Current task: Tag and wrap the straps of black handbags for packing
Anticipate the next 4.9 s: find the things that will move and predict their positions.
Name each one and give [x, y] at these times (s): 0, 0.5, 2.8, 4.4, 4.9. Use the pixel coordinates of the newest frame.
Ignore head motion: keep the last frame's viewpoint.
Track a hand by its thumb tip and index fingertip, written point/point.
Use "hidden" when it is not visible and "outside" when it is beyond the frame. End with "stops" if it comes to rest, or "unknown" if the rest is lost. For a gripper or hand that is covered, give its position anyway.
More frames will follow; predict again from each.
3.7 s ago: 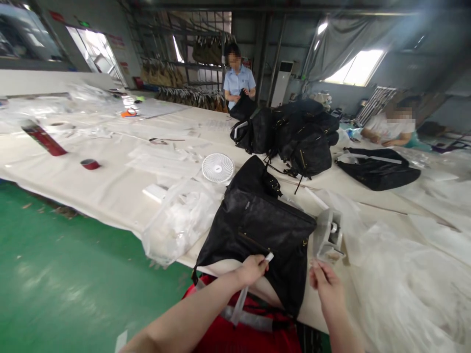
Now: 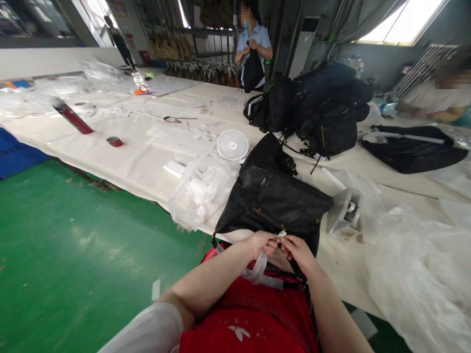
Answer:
black handbag with shoulder strap: [274, 209] [274, 209] [274, 209] [289, 209] [284, 156]
white wrapping strip: [261, 263] [269, 264] [278, 247] [329, 271] [298, 232]
left hand: [278, 238]/[276, 242] [285, 246]/[285, 261] [218, 204]/[214, 196] [259, 198]/[262, 195] [319, 155]/[308, 132]

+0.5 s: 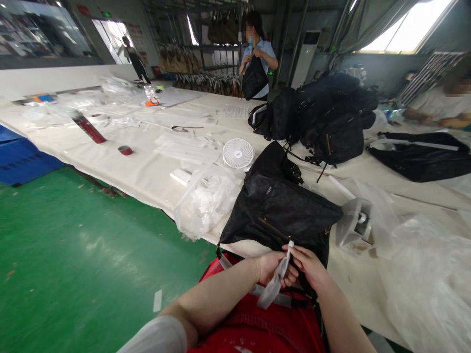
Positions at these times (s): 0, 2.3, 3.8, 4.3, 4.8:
black handbag with shoulder strap: [283, 216] [283, 216] [297, 222] [291, 169] [310, 223]
white wrapping strip: [277, 279] [286, 261] [343, 291] [317, 253] [267, 222]
left hand: [292, 259]/[293, 276] [224, 214]/[220, 206] [266, 209]/[268, 206] [329, 170]/[316, 145] [294, 229]/[294, 211]

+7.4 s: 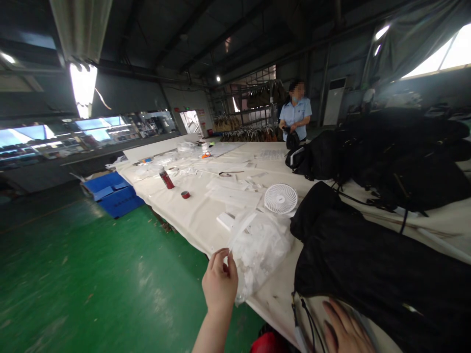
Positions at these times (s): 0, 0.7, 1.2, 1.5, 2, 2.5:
black handbag with shoulder strap: [379, 275] [405, 296] [410, 296] [403, 296] [393, 292] [394, 287]
short white wrapping strip: hidden [349, 351] outside [280, 328] [258, 322] outside
left hand: [229, 257]/[230, 255] outside outside [280, 314]/[272, 328] [261, 309]/[259, 325] [299, 351]/outside
right hand: [327, 327]/[324, 305] [333, 340]/[312, 334] outside outside outside outside

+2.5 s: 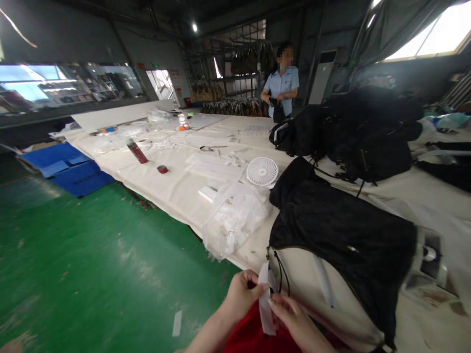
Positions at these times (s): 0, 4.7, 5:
left hand: [269, 285]/[259, 289] [232, 221]/[233, 214] [235, 210]/[236, 211]

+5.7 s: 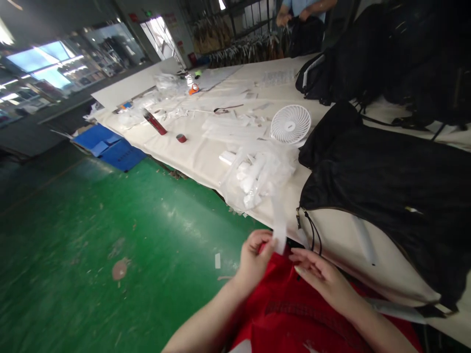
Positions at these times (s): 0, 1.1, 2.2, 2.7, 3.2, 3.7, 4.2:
black handbag with shoulder strap: [397, 186] [422, 194] [441, 185] [436, 190] [431, 185] [429, 183] [420, 184]
white wrapping strip: [279, 227] [266, 224] [278, 248] [282, 249] [281, 243] [281, 238] [286, 229]
left hand: [274, 240]/[273, 243] [273, 225]/[267, 231] [285, 253]/[278, 255] [288, 257]/[283, 254] [289, 245]/[286, 254] [286, 236]/[286, 251] [287, 228]/[287, 238]
right hand: [298, 266]/[292, 254] [306, 233]/[313, 238] [307, 234]/[303, 232] [294, 237]/[290, 239] [288, 239]/[286, 243] [289, 228]/[292, 240] [288, 220]/[294, 231]

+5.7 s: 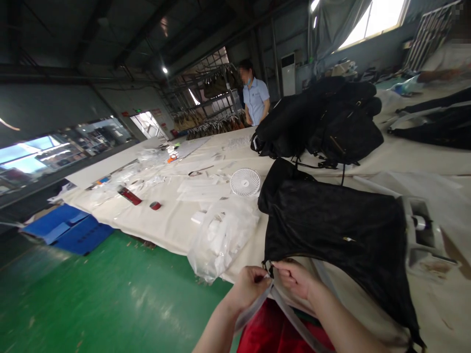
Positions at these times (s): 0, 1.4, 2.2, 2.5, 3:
white wrapping strip: [255, 303] [262, 311] [263, 309] stops
left hand: [273, 280]/[267, 291] [272, 279]/[272, 275] [265, 268]/[270, 264] [262, 263]/[267, 261] [262, 259]/[265, 259]
right hand: [273, 262]/[285, 271] [271, 261]/[284, 273] [272, 261]/[284, 271] [269, 258]/[281, 272] [264, 259]/[266, 264]

